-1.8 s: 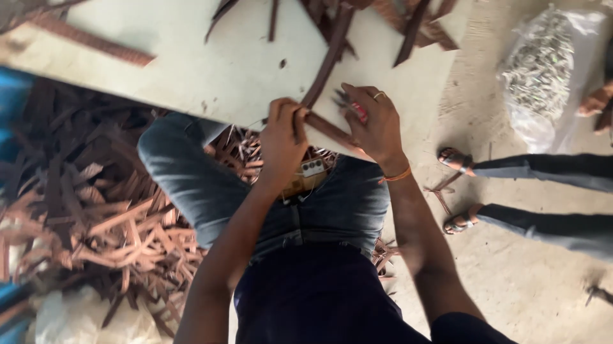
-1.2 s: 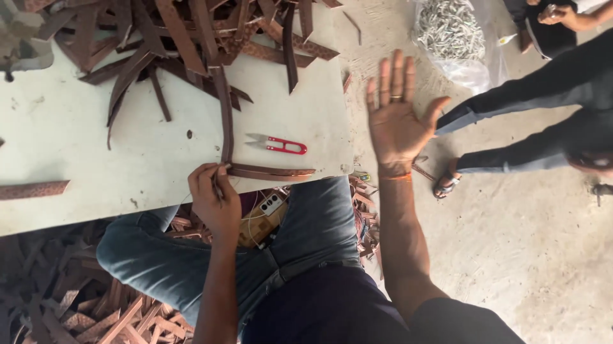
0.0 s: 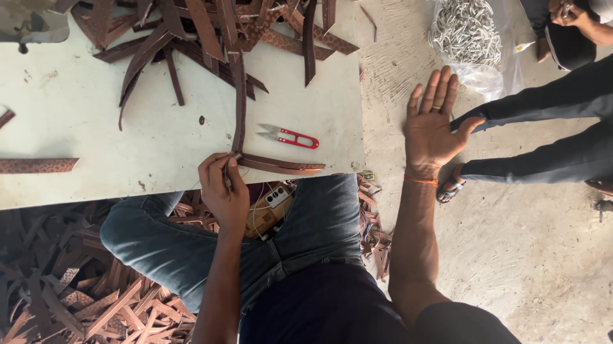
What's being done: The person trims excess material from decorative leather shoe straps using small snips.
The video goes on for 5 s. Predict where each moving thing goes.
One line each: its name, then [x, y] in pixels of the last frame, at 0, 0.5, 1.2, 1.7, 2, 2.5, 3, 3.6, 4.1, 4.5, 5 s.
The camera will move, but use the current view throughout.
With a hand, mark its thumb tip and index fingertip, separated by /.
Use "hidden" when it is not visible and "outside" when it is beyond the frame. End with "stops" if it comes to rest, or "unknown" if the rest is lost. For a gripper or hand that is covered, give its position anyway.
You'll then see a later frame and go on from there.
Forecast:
red-handled thread snips: [290, 137] [290, 137] [280, 134] [278, 147] [278, 151] [263, 152] [255, 150] [257, 150] [265, 150] [257, 148] [262, 149]
left hand: [232, 158]/[231, 157] [234, 159]/[233, 159] [237, 156]/[234, 155] [239, 152]/[236, 151] [245, 155]/[242, 156] [243, 162]/[233, 154] [246, 159]/[236, 156] [240, 153]/[233, 156] [232, 152]/[230, 155] stops
right hand: [487, 120]/[455, 75] [481, 117]/[449, 75] [275, 143]/[274, 128] [257, 158]/[263, 142] [255, 161]/[257, 144] [251, 157]/[243, 149] [248, 152]/[240, 148] [246, 155]/[240, 146] [251, 157]/[251, 148] [246, 154]/[246, 150] [246, 156]/[249, 148]

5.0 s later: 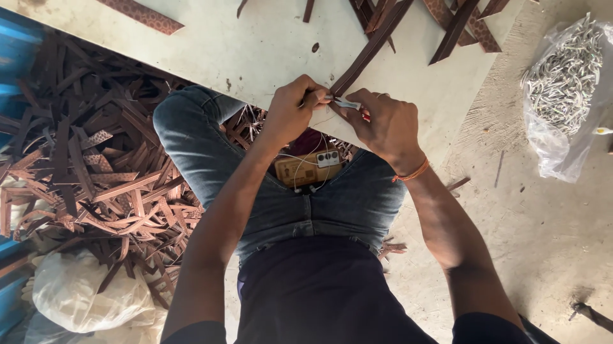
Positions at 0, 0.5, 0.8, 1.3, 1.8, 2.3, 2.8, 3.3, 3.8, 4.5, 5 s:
red-handled thread snips: [353, 107] [350, 107] [348, 104] [346, 105] [343, 102] [343, 100] [338, 104] [337, 102] [339, 137] [247, 196] outside
brown V-shaped leather strap: [339, 90] [335, 88] [336, 88] [326, 87] [327, 86] [329, 85] [329, 87] [330, 87] [322, 108] [188, 184] [114, 157]
left hand: [322, 90]/[321, 94] [315, 90]/[318, 93] [318, 92]/[320, 93] [308, 109]/[306, 91] [305, 85]/[305, 90] [299, 85]/[304, 92] [302, 85]/[306, 91] [300, 87]/[304, 93] [276, 109]/[286, 111] [254, 125]/[262, 119] [285, 132]/[280, 127]
right hand: [345, 106]/[352, 99] [340, 106]/[349, 99] [339, 103]/[345, 97] [336, 106]/[342, 98] [333, 102]/[341, 95] [335, 103]/[341, 93] [328, 105]/[335, 97] [325, 102]/[336, 97] [324, 141]/[336, 131] [255, 191]/[238, 163] outside

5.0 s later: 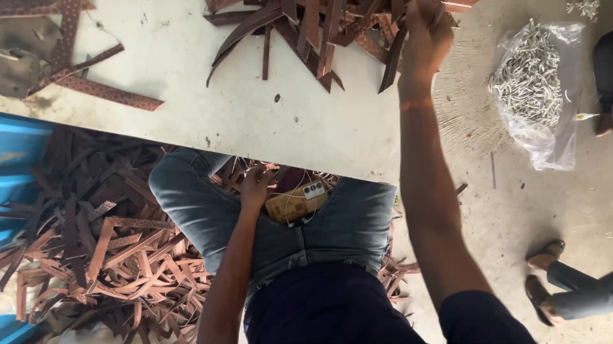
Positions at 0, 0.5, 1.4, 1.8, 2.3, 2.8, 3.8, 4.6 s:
red-handled thread snips: [439, 13] [392, 60] [317, 134] [304, 161] [327, 150] [310, 148] [306, 147] [304, 145]
left hand: [268, 171]/[264, 167] [270, 168]/[270, 166] [291, 146]/[284, 134] [299, 154]/[292, 137] [292, 144]/[294, 143] [296, 142]/[294, 141] [291, 139]/[287, 141] [292, 141]/[289, 142]

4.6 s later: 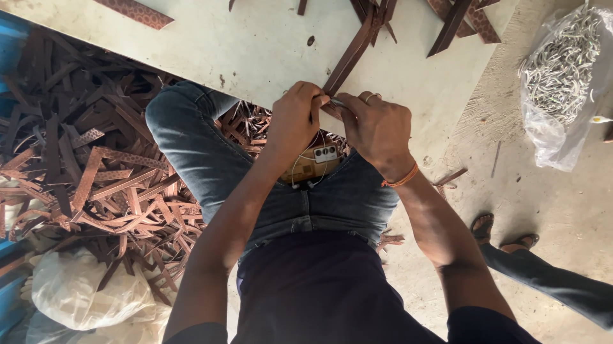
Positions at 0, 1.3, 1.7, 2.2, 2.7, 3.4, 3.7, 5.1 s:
red-handled thread snips: [339, 104] [334, 98] [343, 102] [344, 104] [337, 107] [336, 101] [340, 104] [325, 105]
brown V-shaped leather strap: [330, 92] [329, 89] [327, 88] [325, 87] [323, 90] [323, 89] [323, 88] [123, 167]
left hand: [324, 98]/[320, 97] [313, 94]/[315, 94] [312, 93]/[314, 93] [310, 91]/[314, 91] [314, 97]/[314, 96] [304, 102]/[307, 94] [301, 92]/[304, 94] [284, 119]/[279, 113]
right hand: [342, 107]/[340, 95] [336, 101]/[337, 95] [337, 103]/[345, 96] [338, 106]/[346, 100] [333, 107]/[343, 106] [334, 102]/[342, 99] [330, 105]/[341, 97] [311, 104]/[307, 85]

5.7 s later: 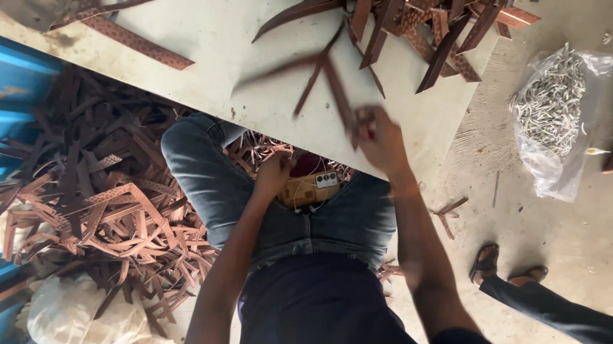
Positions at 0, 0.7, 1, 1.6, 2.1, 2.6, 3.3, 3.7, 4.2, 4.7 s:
red-handled thread snips: [365, 130] [383, 120] [341, 134] [364, 126] [348, 142] [352, 149] [347, 137] [336, 129] [347, 134] [342, 128]
brown V-shaped leather strap: [323, 59] [321, 120] [319, 120] [326, 112] [328, 113] [334, 115] [332, 114] [330, 111] [327, 114] [324, 112]
left hand: [294, 161]/[289, 154] [306, 111]/[326, 101] [308, 117]/[317, 104] [331, 121]/[322, 110] [323, 117]/[319, 116] [328, 123]/[325, 122] [324, 119]/[322, 120] [325, 121]/[321, 121] [319, 118]/[317, 121] [319, 120]/[316, 121]
right hand: [350, 128]/[362, 109] [369, 113]/[372, 105] [344, 136]/[346, 125] [350, 126]/[358, 113] [339, 141]/[346, 131] [339, 141]/[348, 121] [344, 136]/[343, 126] [334, 129]/[337, 125] [342, 132]/[344, 121] [337, 128]/[336, 119]

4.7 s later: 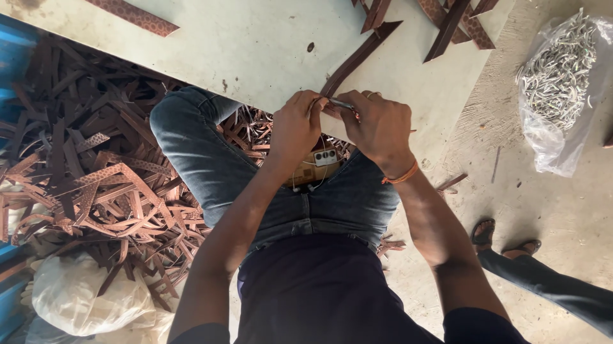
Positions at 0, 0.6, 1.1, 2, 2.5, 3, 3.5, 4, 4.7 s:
red-handled thread snips: [347, 108] [336, 106] [343, 113] [339, 100] [338, 104] [341, 111] [338, 108] [334, 103] [335, 114]
left hand: [323, 99]/[319, 100] [319, 120]/[321, 106] [319, 98]/[319, 99] [316, 101]/[316, 98] [311, 97]/[314, 97] [314, 99]/[313, 97] [300, 84]/[304, 93] [296, 86]/[304, 94] [298, 89]/[299, 88]
right hand: [342, 108]/[341, 98] [333, 106]/[339, 102] [342, 112]/[343, 109] [336, 103]/[340, 98] [334, 106]/[338, 99] [334, 113]/[339, 101] [335, 109]/[339, 104] [325, 104]/[332, 98] [324, 117]/[343, 90]

